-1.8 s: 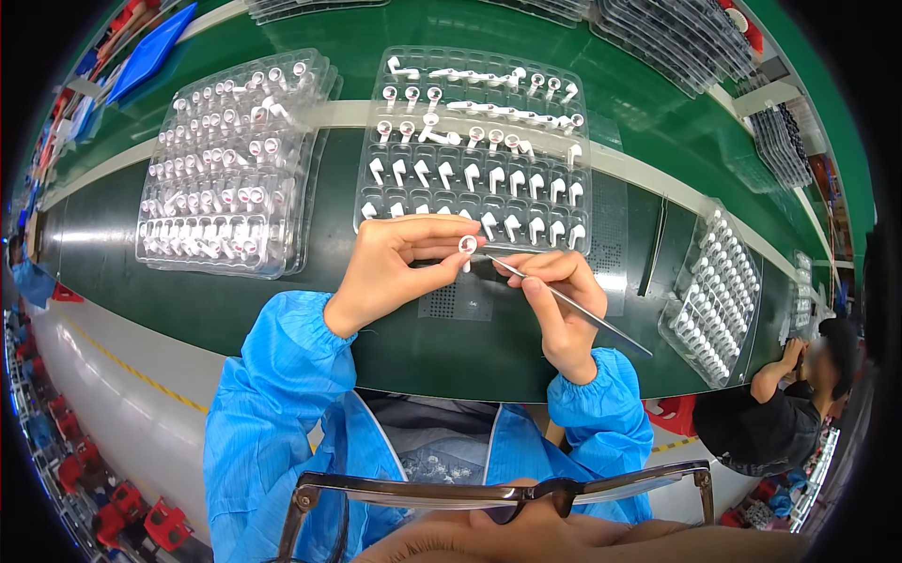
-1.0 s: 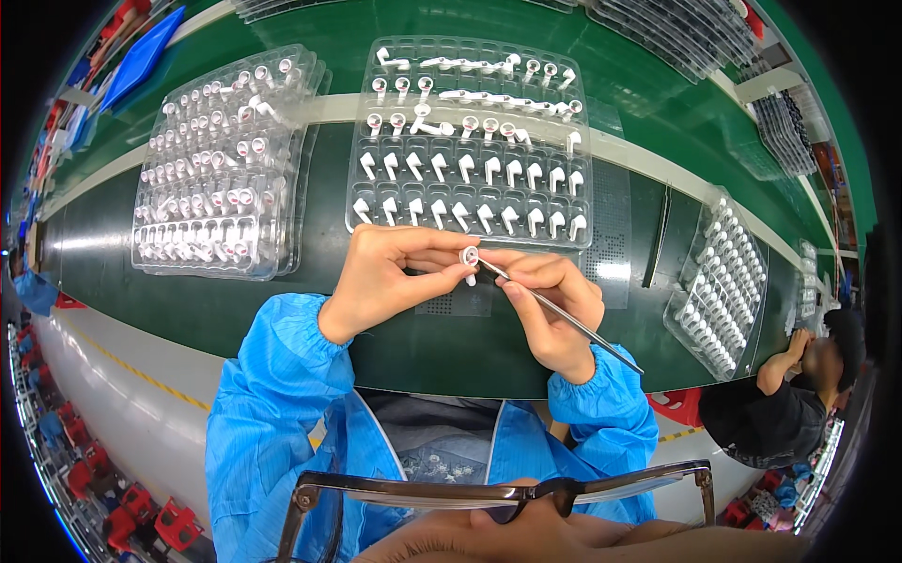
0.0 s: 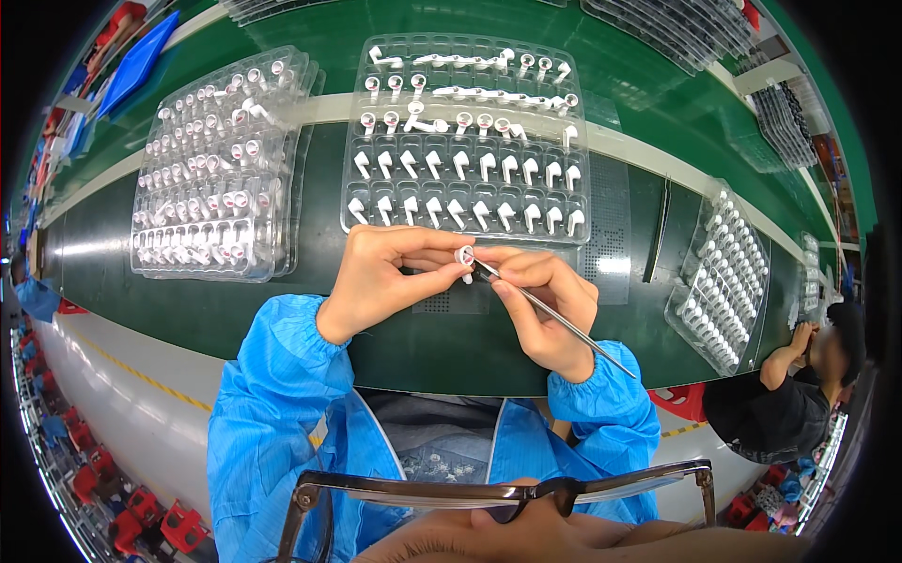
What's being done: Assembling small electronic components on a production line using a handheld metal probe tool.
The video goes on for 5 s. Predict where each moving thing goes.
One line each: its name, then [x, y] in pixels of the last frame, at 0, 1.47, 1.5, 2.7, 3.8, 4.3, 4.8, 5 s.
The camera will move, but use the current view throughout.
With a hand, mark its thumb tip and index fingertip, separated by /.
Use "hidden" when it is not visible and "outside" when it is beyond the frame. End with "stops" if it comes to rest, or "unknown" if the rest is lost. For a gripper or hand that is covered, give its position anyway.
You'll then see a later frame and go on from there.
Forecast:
metal tweezers: [557, 315] [551, 321] [551, 321] hidden [539, 281] stops
white earbud shell: [465, 259] hidden hidden hidden [461, 249] [462, 249] [463, 251] [482, 222]

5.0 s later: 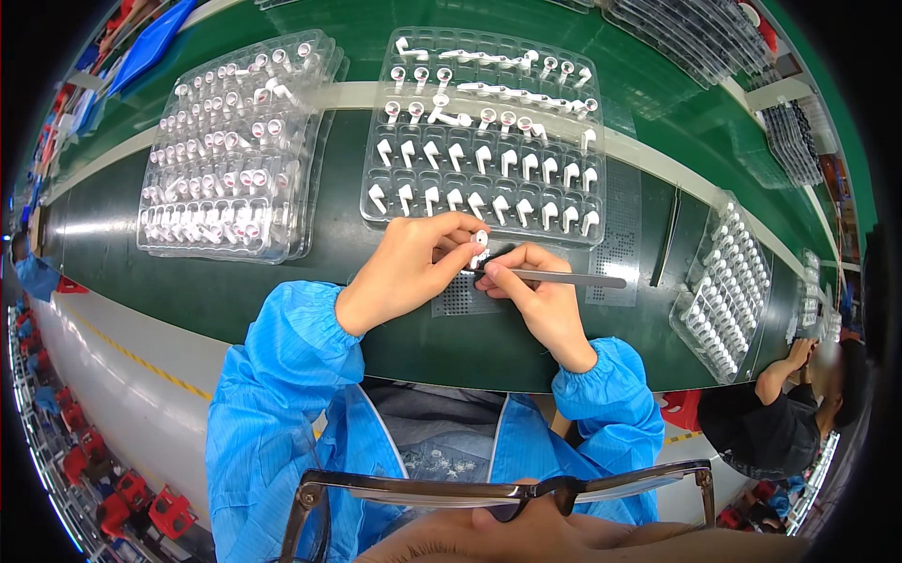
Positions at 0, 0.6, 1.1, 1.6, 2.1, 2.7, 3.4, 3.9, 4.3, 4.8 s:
metal tweezers: [552, 277] [540, 270] [536, 263] [533, 261] [531, 259] [530, 258] [530, 257] [538, 260] [544, 266] [583, 263]
white earbud shell: [502, 217] [570, 134] stops
white earbud shell: [540, 132] hidden hidden hidden hidden hidden hidden [540, 145] [462, 192] [485, 224]

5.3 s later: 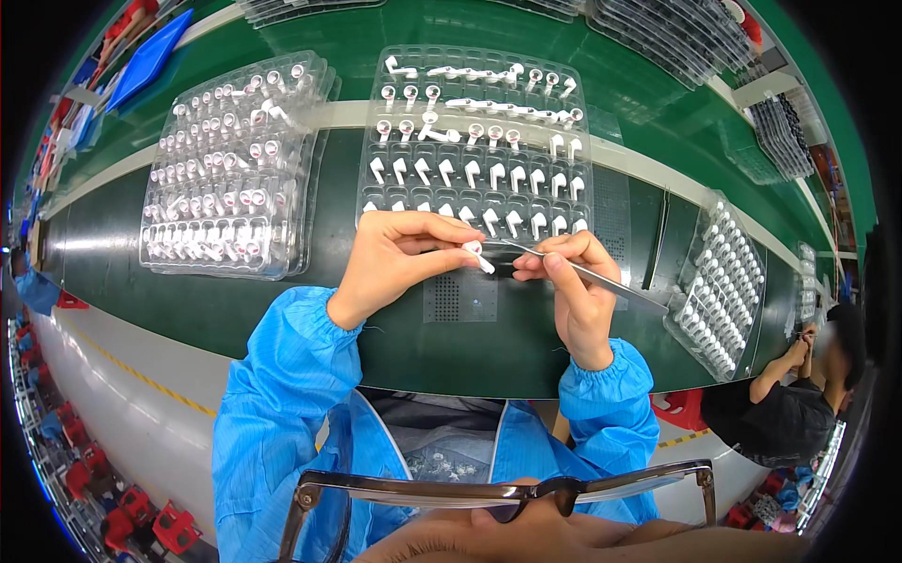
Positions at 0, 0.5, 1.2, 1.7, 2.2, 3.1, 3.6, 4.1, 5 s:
metal tweezers: [581, 272] [581, 287] [580, 293] [580, 293] [578, 294] [580, 291] [579, 294] [579, 298] [576, 304]
right hand: [548, 254]/[547, 258] [542, 272]/[545, 272] [530, 275]/[534, 275] [533, 272]/[536, 271] [536, 270]/[538, 271] [536, 270]/[536, 270] [529, 274]/[532, 275] [525, 277]/[529, 277] [518, 280]/[524, 278]

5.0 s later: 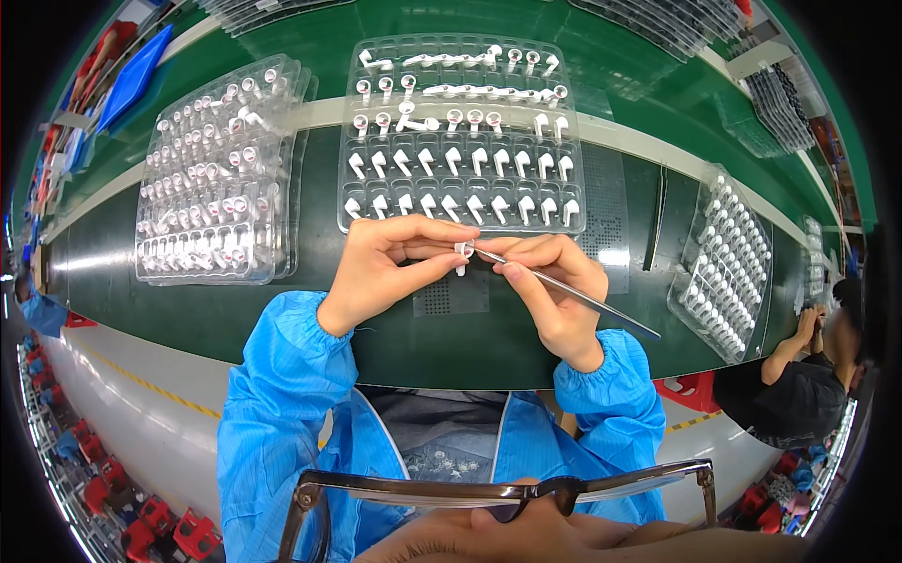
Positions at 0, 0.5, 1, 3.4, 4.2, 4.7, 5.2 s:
metal tweezers: [568, 290] [562, 298] [561, 301] hidden [532, 274] stops
white earbud shell: [464, 253] [460, 253] [459, 254] [459, 256] [451, 237] [457, 245] [457, 245]

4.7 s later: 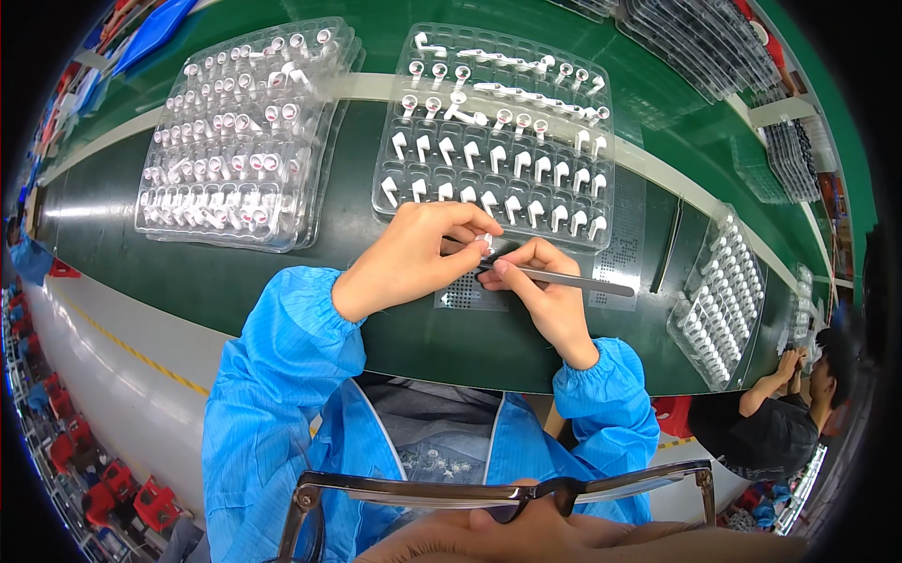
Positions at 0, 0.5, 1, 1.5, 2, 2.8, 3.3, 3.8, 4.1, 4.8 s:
metal tweezers: [557, 277] [554, 278] [553, 277] [554, 275] [544, 270] [540, 267] stops
white earbud shell: [485, 242] [485, 243] [485, 244] [485, 242] [548, 126] [561, 133] stops

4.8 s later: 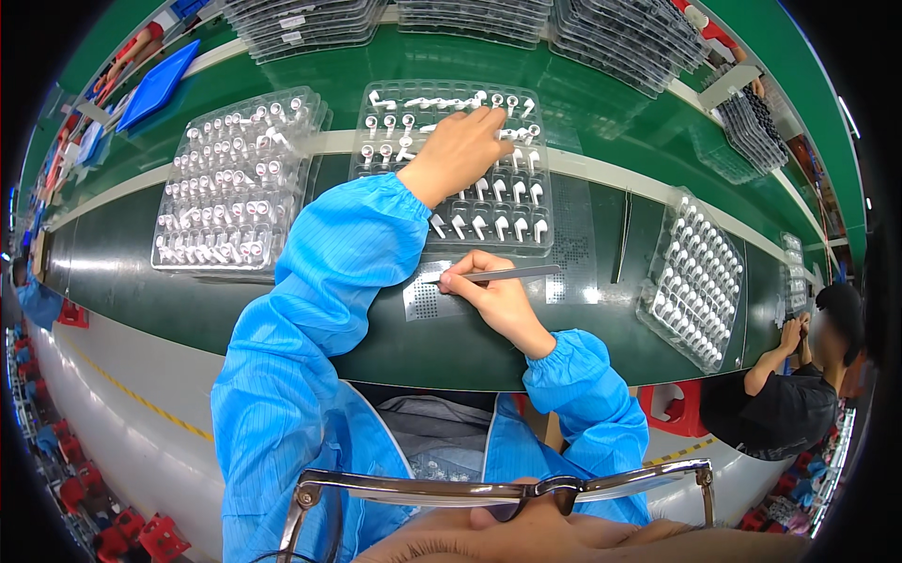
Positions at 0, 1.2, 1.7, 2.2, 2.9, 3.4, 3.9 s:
metal tweezers: [495, 274] [494, 276] [493, 275] [493, 275] [496, 276] [505, 277] [529, 274]
white earbud shell: hidden hidden hidden hidden [446, 196] [429, 227] [428, 228]
left hand: [482, 149]/[511, 147] [472, 147]/[504, 144] [469, 147]/[502, 141] [468, 148]/[497, 141] [446, 206]/[453, 179] [423, 237]/[432, 215] [425, 239]/[430, 216]
right hand: [445, 279]/[448, 281] [444, 280]/[448, 282] [445, 279]/[448, 281] [445, 279]/[448, 281] [445, 279]/[449, 282] [456, 275]/[458, 278] [481, 259]/[481, 262]

